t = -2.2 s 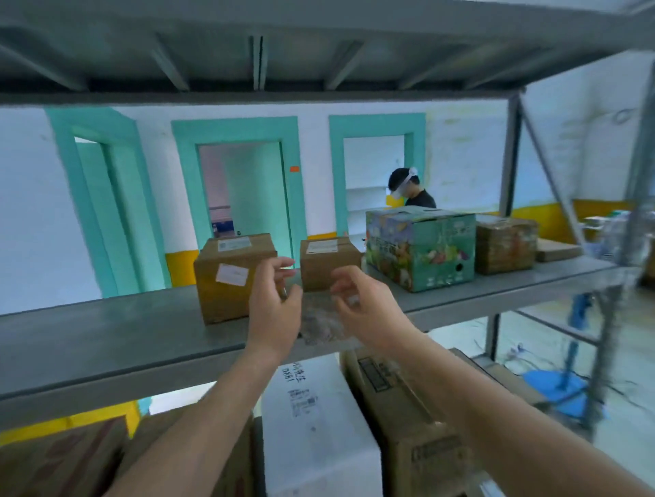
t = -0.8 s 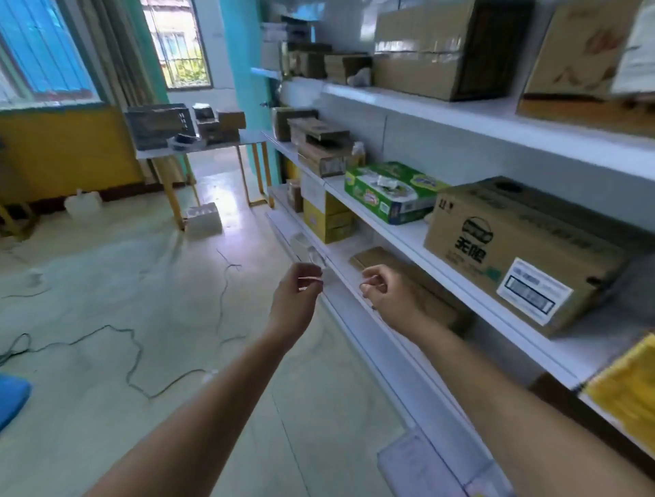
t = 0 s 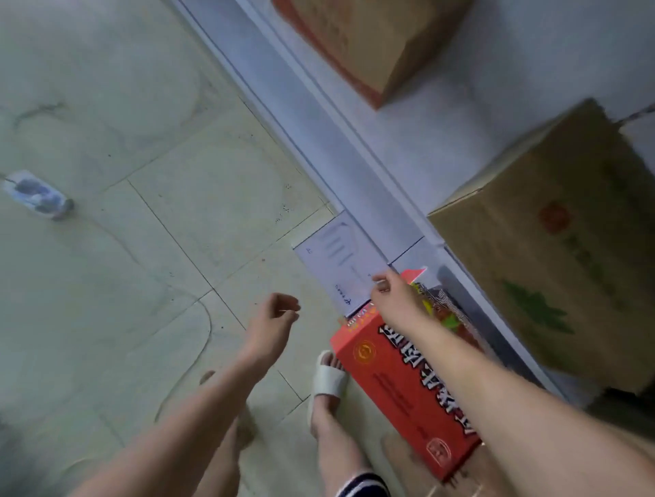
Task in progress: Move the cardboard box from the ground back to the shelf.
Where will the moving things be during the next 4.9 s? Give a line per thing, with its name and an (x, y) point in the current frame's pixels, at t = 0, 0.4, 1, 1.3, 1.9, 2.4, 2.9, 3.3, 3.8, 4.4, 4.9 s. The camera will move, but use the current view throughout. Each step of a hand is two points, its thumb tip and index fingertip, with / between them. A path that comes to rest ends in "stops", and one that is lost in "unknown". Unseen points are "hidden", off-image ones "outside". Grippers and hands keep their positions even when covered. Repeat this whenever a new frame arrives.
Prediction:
flat white WiFi router box: (342, 261) (342, 261) (267, 255) (63, 166) hidden hidden hidden hidden hidden hidden hidden
left hand: (292, 320)/(298, 308) (334, 308)/(323, 298) (246, 269)/(245, 258) (46, 239)/(35, 191) unknown
right hand: (376, 293)/(373, 283) (374, 265)/(383, 257) (306, 254)/(309, 240) (206, 207)/(235, 179) unknown

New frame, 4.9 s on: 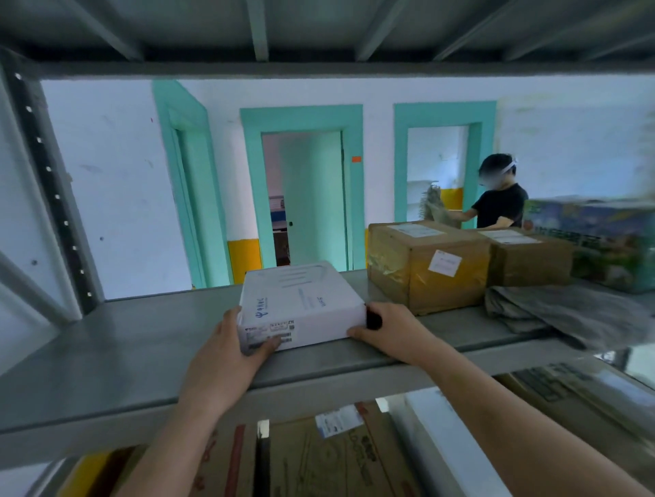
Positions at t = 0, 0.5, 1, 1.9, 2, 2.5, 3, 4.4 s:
left hand: (284, 337)/(252, 311) (285, 356)/(263, 313) outside unknown
right hand: (348, 331)/(358, 325) (391, 347)/(388, 318) outside unknown

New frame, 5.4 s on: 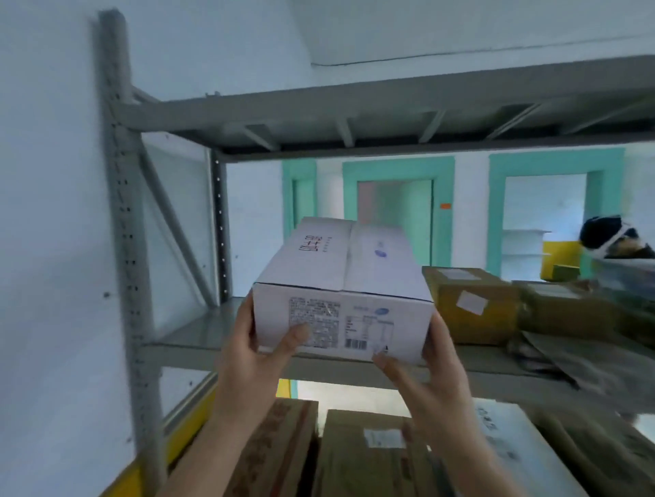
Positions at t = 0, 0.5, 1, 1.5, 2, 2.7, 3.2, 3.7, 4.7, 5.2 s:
white milk carton box with red lettering: (344, 289) (241, 290) (241, 298) (235, 298) hidden hidden hidden hidden hidden hidden
left hand: (305, 326)/(276, 292) (218, 320)/(203, 302) (223, 322)/(212, 302) (206, 319)/(187, 294) outside unknown
right hand: (375, 363)/(412, 302) (275, 325)/(289, 288) (266, 326)/(275, 297) (274, 320)/(275, 318) outside unknown

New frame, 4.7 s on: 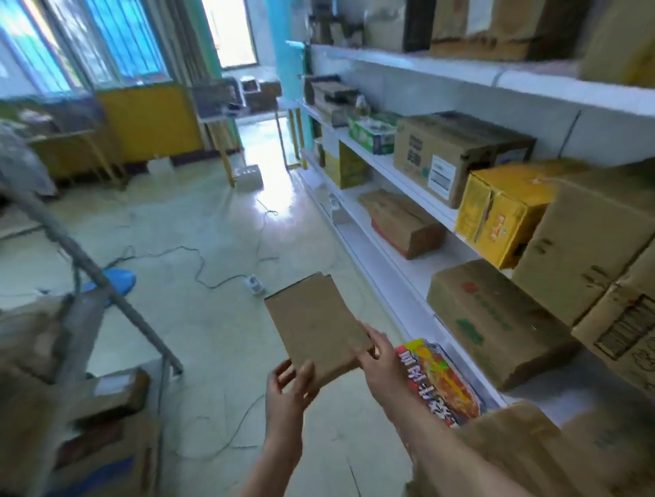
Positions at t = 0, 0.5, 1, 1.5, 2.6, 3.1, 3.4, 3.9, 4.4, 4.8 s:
flat brown mailer box: (317, 328) outside outside outside outside outside outside outside outside hidden
left hand: (318, 365)/(298, 362) outside outside outside outside outside unknown
right hand: (348, 341)/(353, 326) outside outside outside outside outside unknown

